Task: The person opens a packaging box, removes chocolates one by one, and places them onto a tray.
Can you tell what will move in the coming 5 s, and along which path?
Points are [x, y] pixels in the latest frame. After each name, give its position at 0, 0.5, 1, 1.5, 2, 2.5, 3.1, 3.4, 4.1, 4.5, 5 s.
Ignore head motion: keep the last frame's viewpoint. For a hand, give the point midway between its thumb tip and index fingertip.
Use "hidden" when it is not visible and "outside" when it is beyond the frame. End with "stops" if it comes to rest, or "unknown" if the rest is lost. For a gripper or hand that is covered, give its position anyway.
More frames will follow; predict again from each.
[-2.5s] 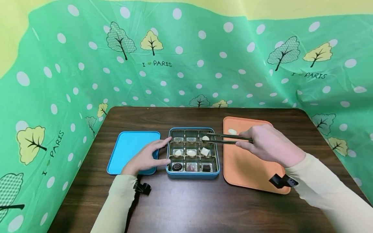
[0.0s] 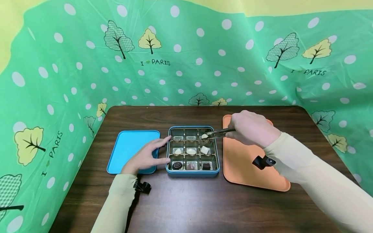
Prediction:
metal tongs: [221, 133] [223, 134] [226, 135] [228, 133] [235, 129] [253, 126] [271, 128] [281, 131] [292, 138] [295, 136] [274, 131]
round white chocolate: [205, 136] [204, 136] [205, 136] [205, 133] [209, 127] [225, 122] [244, 125] [254, 127] [264, 136] stops
right hand: [236, 140] [238, 140] [241, 142] [243, 140] [250, 134] [268, 129] [289, 129] [300, 132] [313, 140] [314, 138] [291, 134]

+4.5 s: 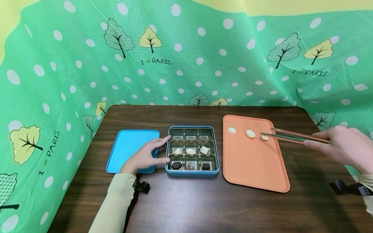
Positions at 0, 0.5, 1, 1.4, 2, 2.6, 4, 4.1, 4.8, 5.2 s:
metal tongs: [296, 137] [274, 132] [264, 132] [251, 135] [231, 139] [206, 147] [188, 145] stops
right hand: [315, 139] [292, 135] [282, 136] [267, 142] [246, 144] [225, 148] [206, 146] stops

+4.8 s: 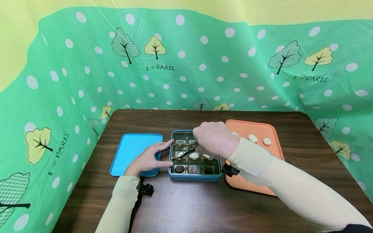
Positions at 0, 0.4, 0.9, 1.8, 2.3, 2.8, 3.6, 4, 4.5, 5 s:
metal tongs: [189, 149] [190, 149] [191, 149] [199, 144] [212, 140] [234, 137] [261, 145] [263, 144] [246, 141] [231, 146]
teardrop-shaped white chocolate: [180, 154] [179, 154] [178, 154] [181, 149] [191, 143] [208, 138] [236, 146] [234, 149] stops
right hand: [207, 150] [207, 150] [208, 152] [215, 149] [231, 147] [251, 141] [278, 149] [278, 148] [262, 145] [243, 147]

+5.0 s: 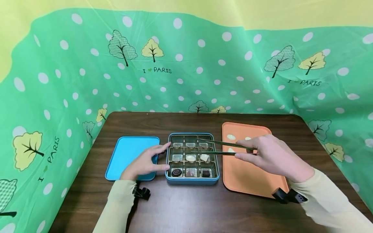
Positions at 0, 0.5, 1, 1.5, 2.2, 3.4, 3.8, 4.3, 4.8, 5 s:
metal tongs: [228, 149] [213, 153] [207, 153] [207, 154] [207, 155] [211, 153] [214, 152] [227, 148] [243, 145] [251, 146]
oval white chocolate: [191, 158] [191, 158] [191, 158] [190, 157] [190, 157] [191, 154] [193, 152] [201, 147] [214, 144] [222, 144]
right hand: [240, 149] [232, 156] [225, 156] [226, 160] [225, 161] [226, 156] [232, 155] [242, 151] [260, 149] [266, 148]

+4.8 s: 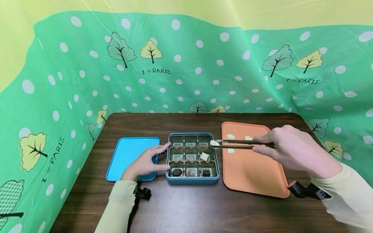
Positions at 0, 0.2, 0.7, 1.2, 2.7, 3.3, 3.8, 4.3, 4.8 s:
metal tongs: [242, 144] [250, 144] [266, 150] [275, 155] [259, 147] [234, 155] [227, 155] [222, 155] [221, 155]
oval white chocolate: [214, 143] [221, 143] [239, 147] [248, 152] stops
right hand: [259, 147] [265, 147] [283, 153] [292, 158] [275, 149] [251, 156] [242, 158] [238, 161] [237, 162]

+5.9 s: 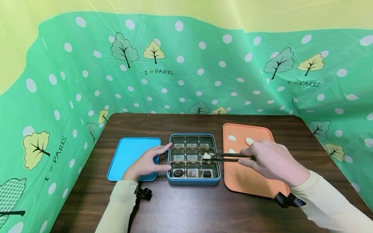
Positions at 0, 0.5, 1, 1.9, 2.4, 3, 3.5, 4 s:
metal tongs: [230, 157] [233, 156] [236, 154] [268, 152] [284, 156] [294, 161] [298, 159] [271, 151]
square white chocolate: [207, 156] [208, 154] [210, 151] [237, 145] [254, 150] [266, 157] stops
right hand: [244, 161] [249, 160] [254, 158] [285, 155] [301, 160] [314, 164] [318, 160] [289, 155]

